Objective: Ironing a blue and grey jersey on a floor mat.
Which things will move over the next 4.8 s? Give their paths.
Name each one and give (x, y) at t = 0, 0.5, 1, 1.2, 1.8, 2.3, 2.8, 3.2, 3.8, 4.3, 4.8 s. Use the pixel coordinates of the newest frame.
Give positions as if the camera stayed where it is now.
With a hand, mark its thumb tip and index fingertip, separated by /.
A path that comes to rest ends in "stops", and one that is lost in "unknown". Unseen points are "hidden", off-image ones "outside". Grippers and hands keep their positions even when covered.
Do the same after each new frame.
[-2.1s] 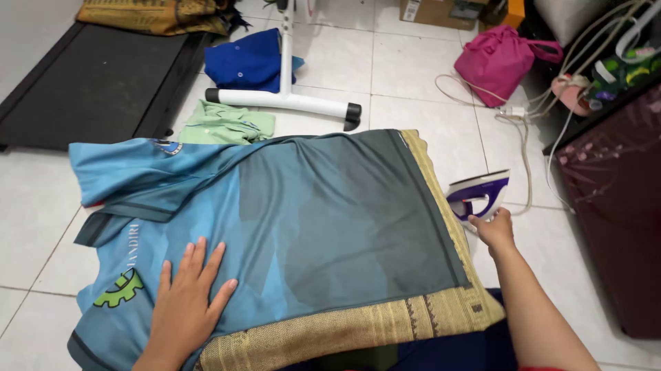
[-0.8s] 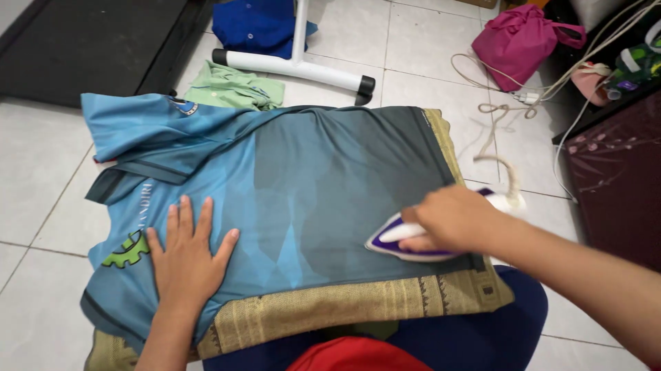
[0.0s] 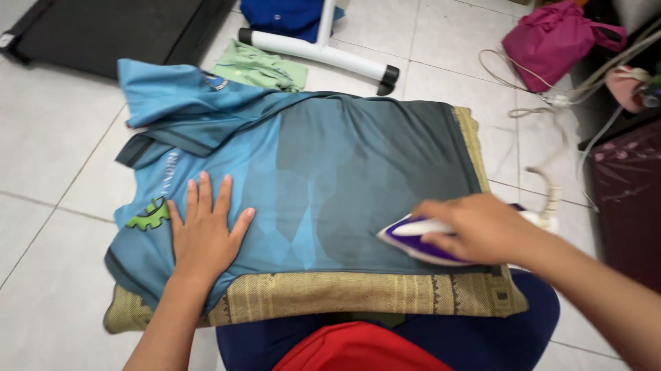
purple and white iron: (444, 236) (325, 216) (265, 222) (238, 222) (342, 175) (455, 171) (484, 217) (398, 211) (298, 146) (374, 223) (451, 156)
left hand: (251, 213)/(224, 178) (208, 233)/(193, 205) (165, 259)/(144, 245) (158, 262)/(139, 251) (218, 193)/(208, 164) (251, 189)/(229, 152) (219, 186)/(192, 154) (213, 189)/(185, 158) (199, 185)/(174, 158) (272, 180)/(269, 154) (309, 195)/(295, 157)
right hand: (430, 240)/(414, 215) (292, 216)/(284, 200) (230, 222)/(221, 206) (204, 234)/(195, 219) (311, 142)/(321, 134) (426, 162)/(423, 144) (450, 196)/(452, 176) (373, 229)/(362, 212) (257, 149)/(264, 134) (341, 253)/(335, 232) (425, 147)/(426, 132)

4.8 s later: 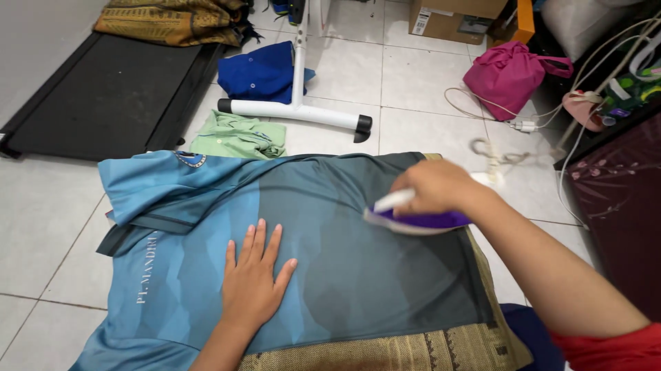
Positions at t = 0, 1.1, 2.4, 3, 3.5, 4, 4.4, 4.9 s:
purple and white iron: (426, 211) (503, 224) (503, 205) stops
blue and grey jersey: (284, 253) (284, 253) (295, 240) (318, 223) (313, 279) (308, 273) (302, 268) (308, 274)
left hand: (293, 263)/(276, 226) (272, 265)/(247, 229) (239, 327)/(237, 318) (124, 299)/(155, 266) (215, 325)/(219, 286) (165, 228)/(146, 194) (156, 159)/(97, 114) (140, 299)/(121, 305)
right hand: (400, 205)/(399, 189) (496, 212)/(489, 194) (421, 343)/(413, 299) (538, 242)/(515, 227) (478, 303)/(455, 269) (423, 248)/(422, 214) (434, 234)/(441, 210) (452, 230)/(474, 222)

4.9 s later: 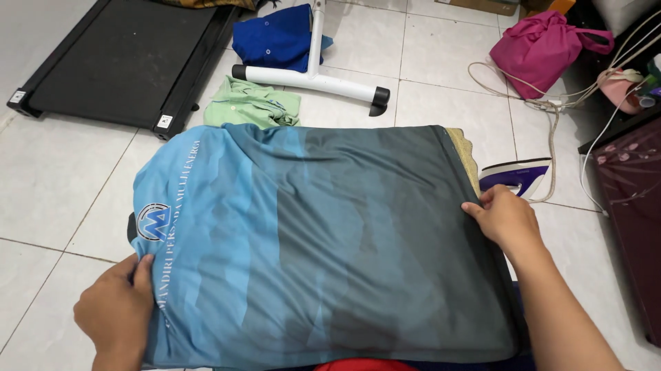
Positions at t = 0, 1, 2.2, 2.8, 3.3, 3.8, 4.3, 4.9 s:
purple and white iron: (515, 179) (515, 179) (515, 179) (519, 196) (550, 170) (398, 266) (454, 182) (335, 205)
blue and grey jersey: (315, 245) (299, 241) (307, 233) (323, 236) (301, 240) stops
right hand: (464, 208)/(488, 201) (487, 254)/(511, 238) (521, 175)/(522, 174) (506, 204)/(522, 201) (542, 162)/(547, 157) (369, 287)/(376, 259) (429, 177)/(446, 160) (312, 204)/(331, 183)

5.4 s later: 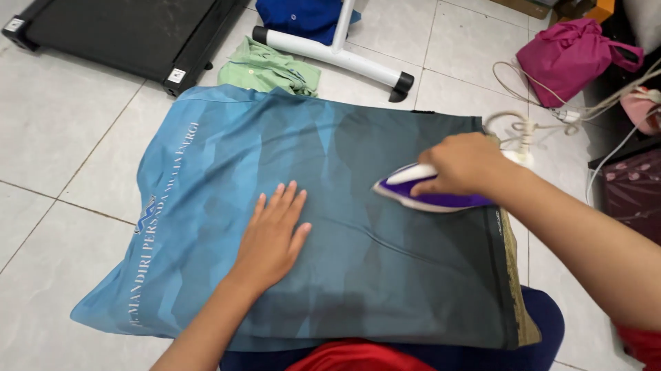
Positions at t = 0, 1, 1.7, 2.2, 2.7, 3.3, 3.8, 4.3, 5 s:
purple and white iron: (442, 188) (470, 236) (350, 154) (434, 157) (514, 168) (534, 181) (539, 202) (559, 185) (559, 185)
blue and grey jersey: (310, 222) (310, 222) (310, 222) (310, 222) (310, 222) (310, 222) (337, 193) (292, 229) (326, 15)
left hand: (303, 226)/(299, 190) (290, 222)/(288, 188) (261, 219)/(254, 188) (339, 165)/(334, 131) (364, 160)/(352, 125) (486, 203)/(473, 196) (510, 208)/(495, 202) (483, 208)/(472, 175) outside
right hand: (415, 199)/(426, 176) (456, 264)/(455, 236) (313, 149)/(332, 130) (406, 124)/(429, 116) (499, 133)/(529, 134) (540, 186)/(548, 185) (547, 211)/(562, 209) (491, 169)/(483, 148) outside

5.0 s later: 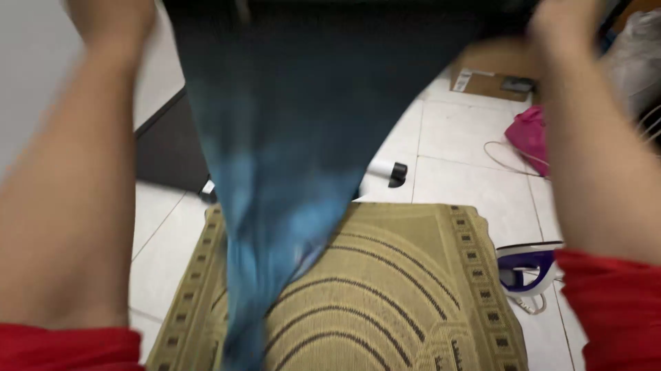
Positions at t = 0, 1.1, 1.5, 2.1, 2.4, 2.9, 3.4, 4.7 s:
purple and white iron: (528, 269) (528, 269) (528, 269) (528, 269) (528, 269) (528, 269) (528, 269) (392, 224)
blue and grey jersey: (299, 124) (369, 282) (359, 282) (356, 277) (353, 264) (345, 273) (336, 276) (336, 276)
left hand: (156, 28)/(165, 19) (261, 230)/(249, 236) (266, 211)/(261, 219) (247, 193)/(249, 195) (211, 219)/(205, 204) (259, 249)/(254, 225) (283, 251)/(279, 220) (309, 280)/(298, 240)
right hand: (534, 33)/(535, 33) (497, 253)/(512, 264) (489, 245)/(489, 250) (480, 240)/(500, 229) (517, 253)/(525, 236) (448, 267)/(449, 241) (521, 245)/(542, 238) (389, 224)/(414, 215)

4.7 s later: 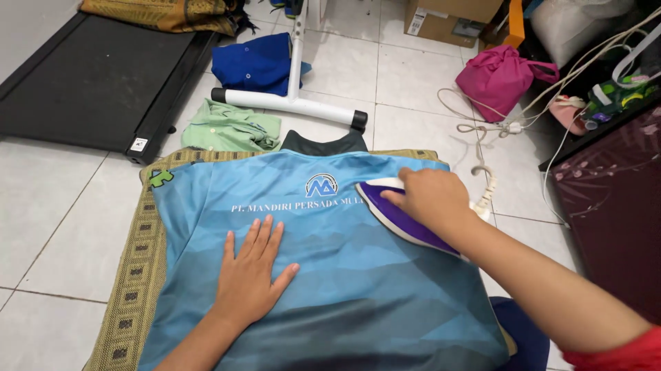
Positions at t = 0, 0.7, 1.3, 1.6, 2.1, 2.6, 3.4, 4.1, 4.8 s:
purple and white iron: (415, 214) (412, 185) (350, 231) (341, 192) (301, 183) (271, 183) (256, 255) (312, 177) (472, 188)
blue and grey jersey: (320, 258) (320, 258) (320, 258) (320, 258) (320, 258) (320, 258) (320, 258) (335, 269) (283, 258)
left hand: (295, 267)/(278, 223) (301, 282)/(273, 223) (292, 291)/(231, 236) (291, 294)/(228, 238) (284, 295)/(226, 243) (275, 295)/(223, 251) (206, 321)/(186, 299) (190, 287)/(167, 276) (98, 208)/(60, 209)
right hand: (382, 200)/(408, 188) (383, 173)/(404, 160) (328, 230)/(341, 201) (304, 184)/(323, 167) (276, 189)/(287, 165) (246, 182)/(261, 157) (242, 263)/(248, 233) (289, 163)/(313, 144) (447, 172)/(473, 145)

